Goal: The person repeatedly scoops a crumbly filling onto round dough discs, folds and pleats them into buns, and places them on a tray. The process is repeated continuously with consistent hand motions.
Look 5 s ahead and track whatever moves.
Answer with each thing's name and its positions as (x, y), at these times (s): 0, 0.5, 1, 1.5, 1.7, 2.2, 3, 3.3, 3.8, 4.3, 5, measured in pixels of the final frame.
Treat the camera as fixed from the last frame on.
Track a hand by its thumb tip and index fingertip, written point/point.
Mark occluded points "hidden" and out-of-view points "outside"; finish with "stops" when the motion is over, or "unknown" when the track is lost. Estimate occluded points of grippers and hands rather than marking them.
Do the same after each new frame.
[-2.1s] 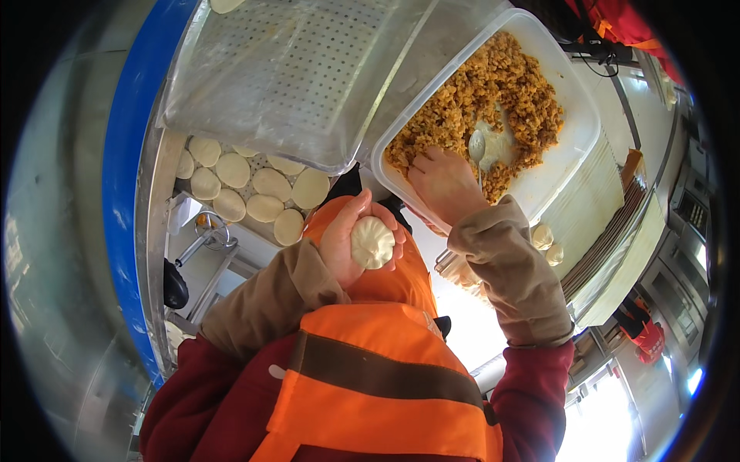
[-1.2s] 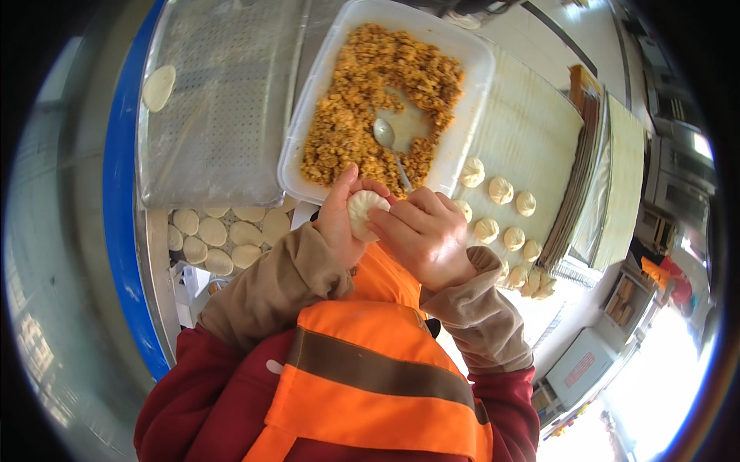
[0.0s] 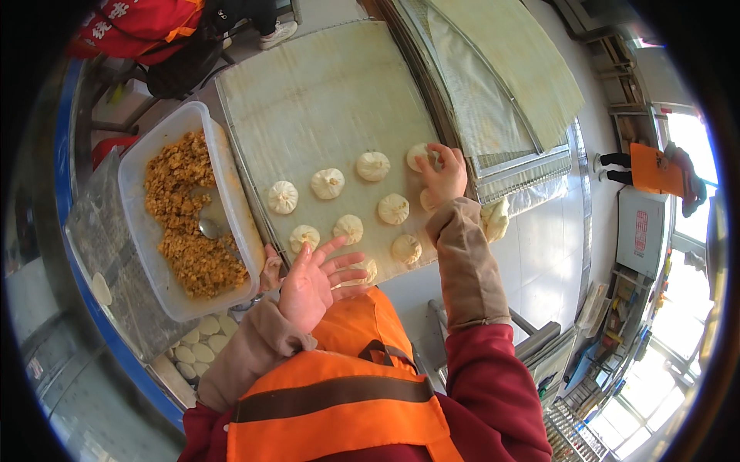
round white bun dough: (101, 289) (101, 289) (109, 275) (112, 287) (103, 301) (154, 253) (170, 237) (166, 263) (187, 293) (196, 302) (202, 323)
metal spoon: (212, 230) (212, 230) (223, 222) (214, 215) (201, 224) (174, 219) (172, 232) (231, 247) hidden hidden (186, 283)
left hand: (304, 240)/(345, 240) (218, 291)/(251, 286) (110, 277)/(99, 268) (111, 284)/(107, 281) (92, 302)/(94, 294) (143, 246)/(157, 230) (160, 230)/(170, 215) (159, 253)/(167, 235) (189, 276)/(203, 262) (202, 287)/(210, 267) (214, 291)/(226, 276)
right hand: (423, 160)/(434, 148) (383, 146)/(386, 140) (249, 236)/(253, 229) (228, 220)/(233, 218) (205, 224)/(210, 224) (185, 224)/(184, 216) (199, 256)/(192, 244) (249, 261)/(256, 255) (210, 271)/(216, 266) (217, 276)/(220, 269) (213, 302)/(203, 294)

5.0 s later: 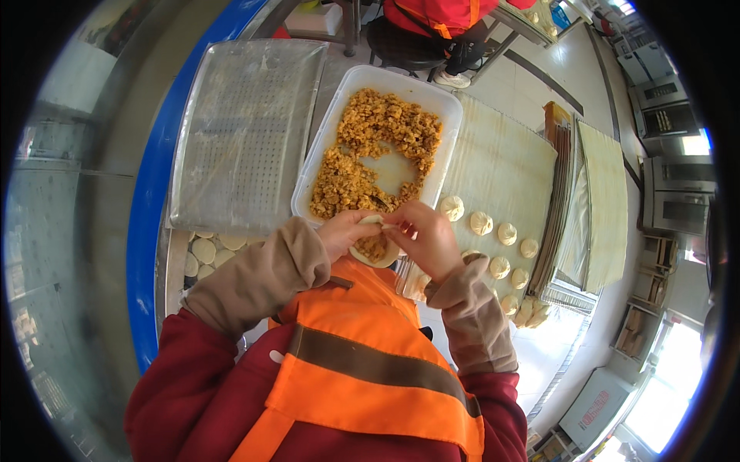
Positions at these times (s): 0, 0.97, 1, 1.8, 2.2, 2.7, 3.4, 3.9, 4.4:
round white bun dough: (375, 240) (371, 209) (368, 212) (376, 222) (379, 227) (377, 220) (393, 227) (385, 240) (384, 205)
left hand: (381, 226)/(392, 224) (381, 203)/(391, 192) (379, 203)/(391, 190) (389, 225)/(402, 206) (388, 237)/(406, 207) (383, 216)/(404, 199) (392, 222)/(413, 201) (392, 214)/(405, 218) (354, 158)/(404, 177)
right hand: (388, 233)/(388, 221) (388, 214)/(393, 205) (388, 214)/(393, 207) (390, 225)/(394, 213) (392, 223)/(395, 209) (395, 222)/(398, 214) (403, 226)/(407, 214) (397, 232)/(399, 221) (403, 214)/(413, 193)

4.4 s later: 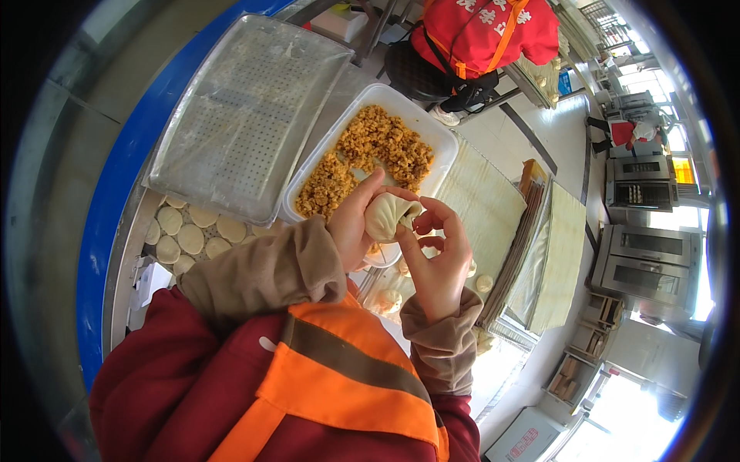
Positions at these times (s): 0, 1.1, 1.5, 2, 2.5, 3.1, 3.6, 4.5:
round white bun dough: (388, 217) (384, 238) (383, 246) (391, 242) (389, 258) (392, 265) (397, 268) (399, 286)
left hand: (372, 168)/(411, 197) (376, 182)/(411, 222) (393, 194)/(416, 246) (393, 187)/(417, 238) (401, 210)/(417, 250) (402, 217)/(420, 251) (405, 224)/(420, 260) (424, 242)/(432, 288)
right hand: (404, 229)/(418, 213) (401, 243)/(407, 232) (402, 251)/(404, 242) (406, 252)/(413, 243) (390, 275)/(401, 262) (397, 283)/(408, 269) (409, 289)/(414, 267) (415, 299)/(415, 290)

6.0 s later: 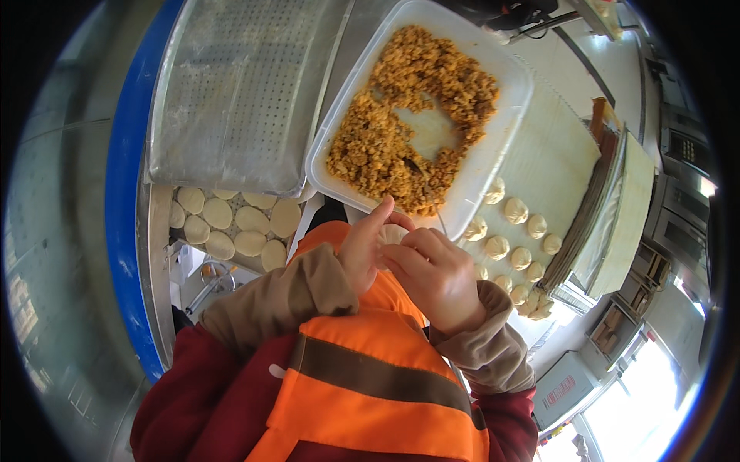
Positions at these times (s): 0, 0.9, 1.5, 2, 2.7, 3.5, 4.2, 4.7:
round white bun dough: (392, 240) (320, 216) (394, 201) (518, 217) (506, 145) hidden hidden (516, 152)
perforated metal tray of dough discs: (234, 217) (234, 217) (234, 217) (234, 217) (234, 217) (245, 199) (270, 211) (260, 283)
round white dough disc: hidden hidden hidden hidden hidden (304, 180) (343, 238) (361, 306)
left hand: (379, 201)/(409, 226) (307, 178)/(333, 199) (369, 159)/(402, 181) (478, 161)/(492, 174) (337, 228)/(355, 210) (226, 239)/(230, 235) (250, 275)/(257, 262) (265, 356)/(271, 338)
right hand: (398, 261)/(397, 250) (366, 160)/(365, 160) (396, 224)/(399, 209) (494, 231)/(515, 201) (507, 137)/(508, 135) (288, 205)/(286, 183) (342, 155)/(355, 145) (353, 227)/(352, 219)

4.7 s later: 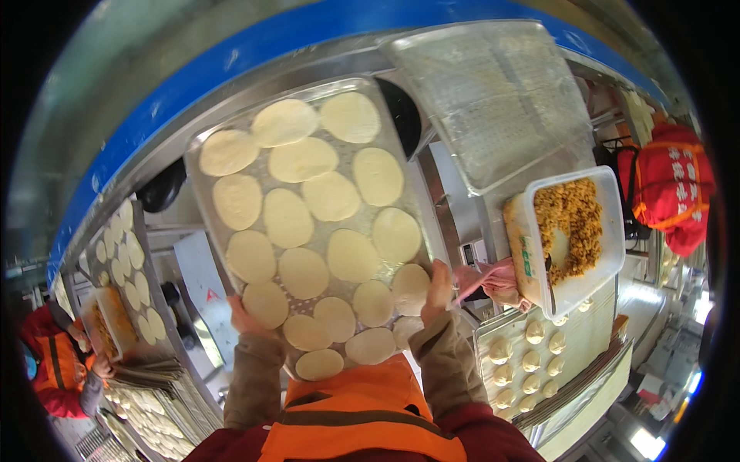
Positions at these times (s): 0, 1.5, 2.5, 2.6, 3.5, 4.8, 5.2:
metal spoon: (547, 257) (547, 257) (562, 245) (556, 236) (582, 215) (586, 258) (579, 263)
perforated metal tray of dough discs: (318, 225) (542, 120) stops
round white dough disc: (408, 333) (512, 147) (572, 154) (577, 167) (577, 210) (569, 231) (559, 232)
left hand: (227, 295)/(251, 284) (521, 81)/(522, 77) (574, 151)/(562, 146) (582, 150)/(569, 162) (577, 189)/(579, 205) (571, 235)/(571, 227) (560, 234)/(560, 227)
right hand: (433, 265)/(430, 259) (521, 164)/(525, 162) (559, 264)/(553, 264) (552, 251)/(547, 250) (574, 246)/(586, 234) (573, 290)/(579, 281) (564, 299)/(571, 289)

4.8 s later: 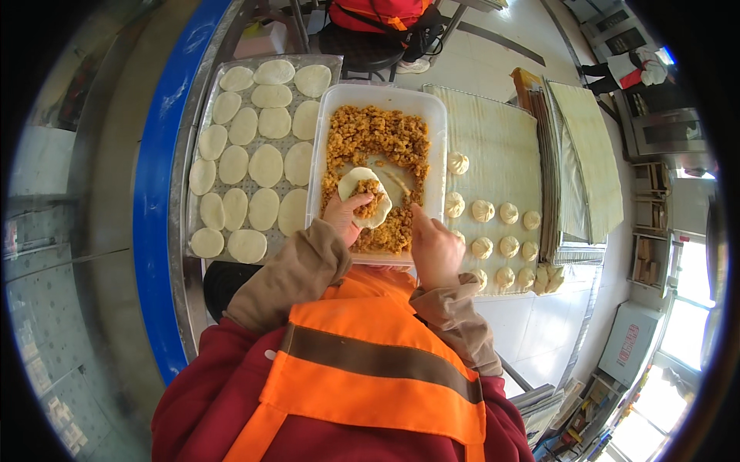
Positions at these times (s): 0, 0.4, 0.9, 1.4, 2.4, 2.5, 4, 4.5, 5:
round white dough disc: (364, 198) (363, 203) (378, 217) (382, 224) (379, 232) (379, 232) (366, 232) (361, 241) (414, 226)
left hand: (370, 194)/(367, 179) (366, 200)/(364, 186) (375, 201)/(387, 196) (385, 210)/(391, 203) (381, 213)/(387, 209) (381, 213)/(387, 209) (363, 217)/(375, 208) (367, 240)/(375, 225) (404, 229)/(416, 217)
right hand: (418, 225)/(414, 211) (422, 236)/(419, 220) (396, 219)/(394, 216) (396, 219)/(394, 210) (391, 227)/(399, 216) (391, 227)/(399, 215) (383, 234)/(386, 225) (379, 246)/(380, 235) (415, 240)/(420, 231)

